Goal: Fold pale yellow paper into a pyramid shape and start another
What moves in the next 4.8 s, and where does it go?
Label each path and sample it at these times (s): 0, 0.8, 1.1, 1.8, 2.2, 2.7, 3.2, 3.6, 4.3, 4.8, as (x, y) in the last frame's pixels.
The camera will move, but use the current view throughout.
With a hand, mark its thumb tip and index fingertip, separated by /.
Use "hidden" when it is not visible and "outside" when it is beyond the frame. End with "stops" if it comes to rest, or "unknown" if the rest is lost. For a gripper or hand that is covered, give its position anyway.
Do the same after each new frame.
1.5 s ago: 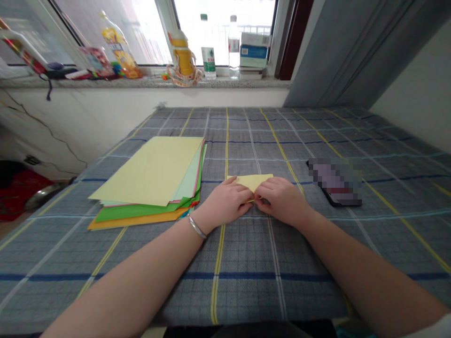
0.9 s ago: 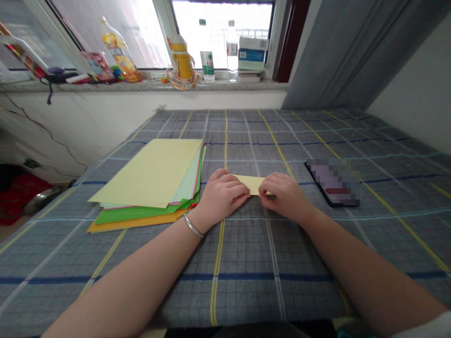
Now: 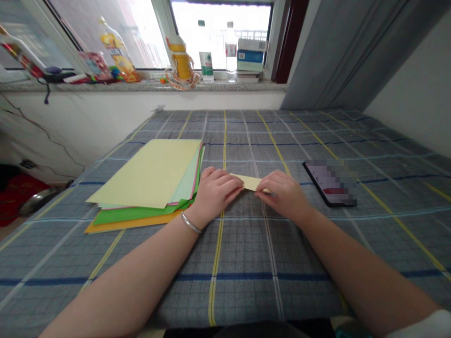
folded pale yellow paper sheet: (251, 183) (252, 178) (256, 175) (260, 191) (261, 191) (261, 192) (261, 192) (261, 191) (264, 192) (262, 177)
left hand: (243, 188)/(242, 188) (238, 186)/(237, 189) (232, 183)/(233, 186) (237, 190)/(234, 190) (236, 201)/(236, 189) (237, 199)/(235, 189) (231, 201)/(234, 189) (230, 196)/(234, 191) (238, 190)/(240, 192) (236, 185)/(236, 187)
right hand: (257, 193)/(259, 193) (263, 188)/(264, 194) (272, 185)/(274, 191) (269, 203)/(270, 197) (271, 199)/(271, 177) (270, 200)/(271, 179) (270, 200)/(271, 180) (270, 200)/(272, 180) (273, 190)/(274, 181) (285, 172)/(283, 171)

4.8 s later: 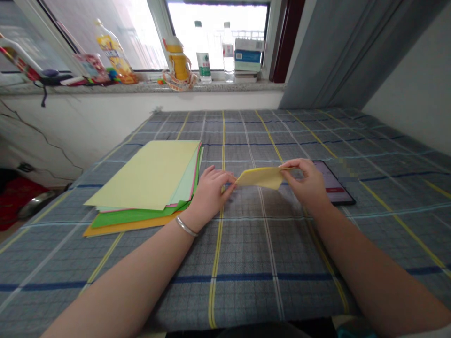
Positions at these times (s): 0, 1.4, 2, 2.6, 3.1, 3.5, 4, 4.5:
folded pale yellow paper sheet: (261, 177) (248, 176) (250, 181) stops
left hand: (235, 185)/(235, 187) (229, 185)/(230, 181) (237, 196)/(236, 196) (240, 198)/(235, 202) (240, 201)/(240, 197) (238, 202)/(240, 196) (243, 197)/(240, 186) (242, 199)/(242, 187)
right hand: (283, 171)/(282, 170) (273, 191)/(267, 183) (258, 205)/(257, 205) (256, 190)/(260, 192) (256, 189)/(260, 190) (257, 189)/(263, 191) (260, 186)/(266, 190) (260, 186)/(265, 187)

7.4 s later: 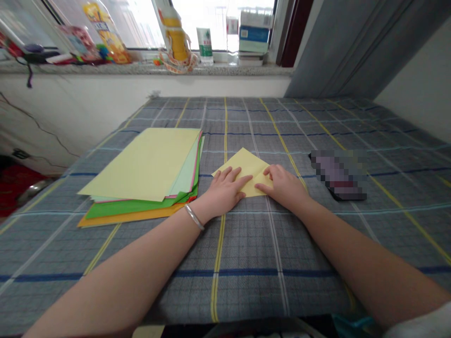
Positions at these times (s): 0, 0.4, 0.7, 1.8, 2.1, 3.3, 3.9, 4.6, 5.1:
left hand: (243, 193)/(251, 177) (236, 190)/(251, 182) (250, 190)/(255, 184) (248, 195)/(255, 180) (244, 194)/(250, 179) (246, 199)/(252, 188) (256, 188)/(249, 191) (243, 176)/(241, 180) (240, 176)/(239, 181)
right hand: (258, 184)/(265, 176) (258, 184)/(264, 174) (258, 183)/(263, 178) (262, 193)/(268, 177) (270, 193)/(279, 182) (263, 195)/(261, 191) (260, 187)/(260, 191) (290, 174)/(285, 175) (288, 171)/(283, 165)

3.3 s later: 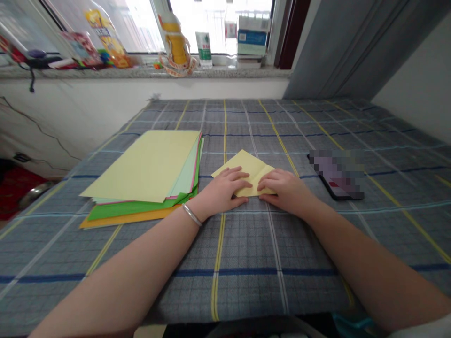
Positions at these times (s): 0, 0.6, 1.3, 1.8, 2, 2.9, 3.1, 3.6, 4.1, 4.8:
folded pale yellow paper sheet: (252, 174) (250, 171) (252, 167) (249, 164) (250, 168) (253, 168) (257, 167) (258, 168) (255, 167) (249, 166)
left hand: (245, 200)/(251, 189) (255, 189)/(248, 191) (242, 177)/(240, 181) (239, 177)/(238, 182) (243, 181)/(242, 185) (246, 182)/(244, 185) (243, 181)/(241, 184) (238, 180)/(237, 182) (245, 181)/(241, 183) (238, 179)/(243, 175)
right hand: (262, 196)/(260, 192) (259, 188)/(258, 192) (288, 175)/(283, 175) (286, 171)/(281, 166) (271, 179)/(269, 180) (275, 180)/(274, 183) (283, 178)/(282, 180) (285, 179)/(283, 182) (283, 180)/(280, 182) (284, 176)/(285, 179)

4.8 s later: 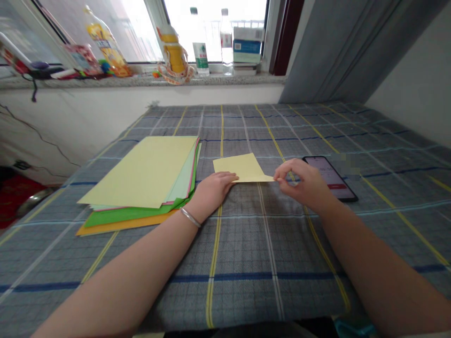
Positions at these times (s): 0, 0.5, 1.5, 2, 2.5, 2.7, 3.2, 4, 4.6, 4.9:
folded pale yellow paper sheet: (245, 170) (234, 148) (250, 184) (259, 178) (257, 183) (257, 184) (255, 189) (253, 189) (253, 187) (253, 186)
left hand: (235, 183)/(240, 180) (226, 163)/(234, 162) (227, 174)/(216, 159) (230, 170)/(217, 154) (232, 183)/(232, 164) (242, 194)/(247, 179) (246, 202)/(249, 184) (240, 194)/(234, 170) (246, 200)/(247, 180) (246, 202)/(249, 182)
right hand: (280, 180)/(280, 182) (265, 177)/(271, 157) (270, 179)/(269, 173) (279, 169)/(281, 168) (276, 176)/(277, 174) (276, 178)/(277, 176) (278, 180)/(271, 166) (276, 204)/(263, 201) (266, 204)/(259, 206) (266, 193)/(265, 191)

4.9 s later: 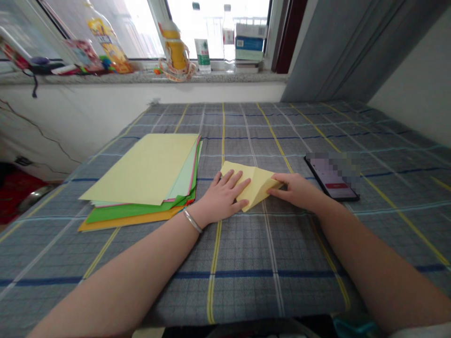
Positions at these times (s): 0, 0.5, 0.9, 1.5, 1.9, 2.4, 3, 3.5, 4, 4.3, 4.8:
left hand: (247, 201)/(250, 181) (248, 208)/(250, 184) (248, 203)/(249, 183) (249, 211)/(250, 183) (241, 211)/(249, 183) (248, 207)/(249, 182) (241, 209)/(248, 183) (250, 205)/(248, 182) (251, 201)/(253, 184) stops

